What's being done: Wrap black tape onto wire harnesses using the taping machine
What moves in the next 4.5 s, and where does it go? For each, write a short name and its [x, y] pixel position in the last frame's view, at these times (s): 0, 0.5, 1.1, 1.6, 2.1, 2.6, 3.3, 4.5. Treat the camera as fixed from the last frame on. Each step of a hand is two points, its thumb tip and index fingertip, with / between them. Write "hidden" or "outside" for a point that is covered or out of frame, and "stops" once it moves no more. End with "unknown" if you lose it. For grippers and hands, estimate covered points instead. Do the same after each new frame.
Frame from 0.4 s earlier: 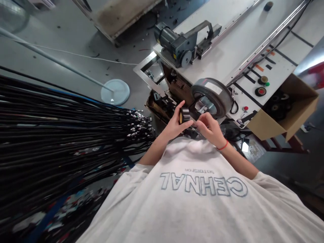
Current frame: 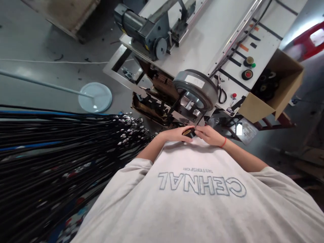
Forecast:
black tape roll: [189, 132] [196, 117] [190, 117] [191, 119] hidden hidden hidden hidden
black wire harness with colored connectors: [230, 52] [230, 52] [230, 52] [230, 52] [230, 52] [230, 52] [223, 63] [224, 60]
left hand: [191, 141]/[194, 126] [197, 112]/[196, 112] [190, 106]/[190, 114] [191, 107]/[190, 113] [190, 108]/[187, 109] [185, 104]/[183, 109] [176, 106]/[174, 110] [183, 119]/[184, 123]
right hand: [194, 131]/[199, 137] [200, 115]/[202, 123] [189, 114]/[184, 110] [196, 117]/[189, 115] [195, 122]/[189, 111] [187, 113]/[189, 108] [182, 109]/[186, 109] unknown

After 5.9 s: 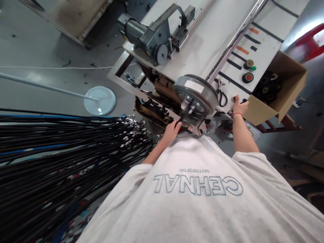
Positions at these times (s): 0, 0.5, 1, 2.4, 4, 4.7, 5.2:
black wire harness with colored connectors: [220, 65] [220, 65] [219, 67] [213, 69] stops
left hand: [180, 122]/[180, 127] [183, 117]/[185, 121] [174, 127]/[174, 131] [182, 121]/[185, 128] [182, 113]/[186, 122] [178, 123]/[179, 128] [183, 116]/[184, 118]

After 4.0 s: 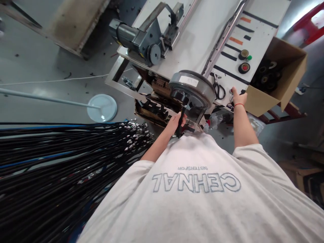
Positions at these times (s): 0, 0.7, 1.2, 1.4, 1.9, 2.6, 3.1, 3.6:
black scissors: [218, 88] [218, 88] [218, 88] [218, 88] [218, 88] [215, 86] [219, 113] [201, 131]
black wire harness with colored connectors: [208, 66] [207, 65] [207, 64] [207, 65] [183, 115] [209, 67] [202, 61] [203, 63]
left hand: [181, 110]/[186, 119] [178, 121]/[179, 125] [182, 113]/[183, 115] [182, 109]/[186, 115] [179, 107]/[185, 110] [189, 106]/[185, 109] [172, 99]/[169, 100] [171, 99]/[171, 100]
right hand: [233, 87]/[240, 91] [233, 88]/[242, 92] [234, 87]/[242, 92] [234, 87]/[241, 92] [197, 62]/[200, 67] [210, 94]/[210, 95] [211, 116]/[210, 117] [195, 119]/[197, 131]

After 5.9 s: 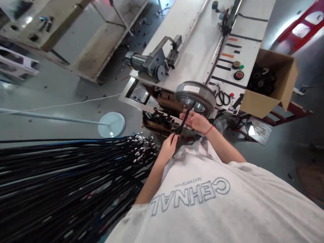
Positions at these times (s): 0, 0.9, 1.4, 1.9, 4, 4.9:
black wire harness with colored connectors: [185, 120] [186, 121] [176, 134] [147, 141] [211, 121] [208, 94]
left hand: [178, 134]/[180, 138] [182, 131]/[184, 144] [172, 147]/[184, 151] [152, 160]/[166, 158] [192, 130]/[192, 138] [194, 118]/[192, 126]

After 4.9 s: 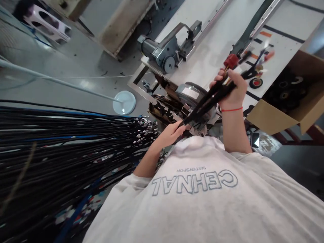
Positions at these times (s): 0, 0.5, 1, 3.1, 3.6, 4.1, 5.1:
black wire harness with colored connectors: [208, 103] [178, 147] [188, 106] [188, 88] [182, 90] [187, 92] [194, 84]
gray metal sliding clamp arm: [252, 28] [252, 28] [252, 28] [252, 28] [236, 48] [221, 68] [224, 61]
left hand: [187, 125]/[184, 131] [152, 157]/[151, 161] [175, 112]/[176, 114] [190, 108]/[190, 107] [187, 107]/[186, 106] [194, 110]/[195, 108] [175, 131]/[173, 134]
right hand: [222, 67]/[217, 74] [177, 132]/[177, 136] [188, 107]/[187, 107] [208, 49]/[206, 64] [218, 50]/[224, 57] [208, 62]/[207, 68] [255, 80]/[260, 74]

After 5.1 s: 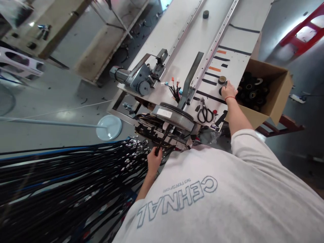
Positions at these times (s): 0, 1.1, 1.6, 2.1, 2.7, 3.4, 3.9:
black wire harness with colored connectors: [175, 98] [170, 126] [173, 129] [171, 130] [171, 129] [173, 132] [174, 132]
left hand: [161, 149]/[161, 152] [158, 143]/[160, 141] unknown
right hand: [224, 87]/[227, 81] [218, 107]/[230, 104] stops

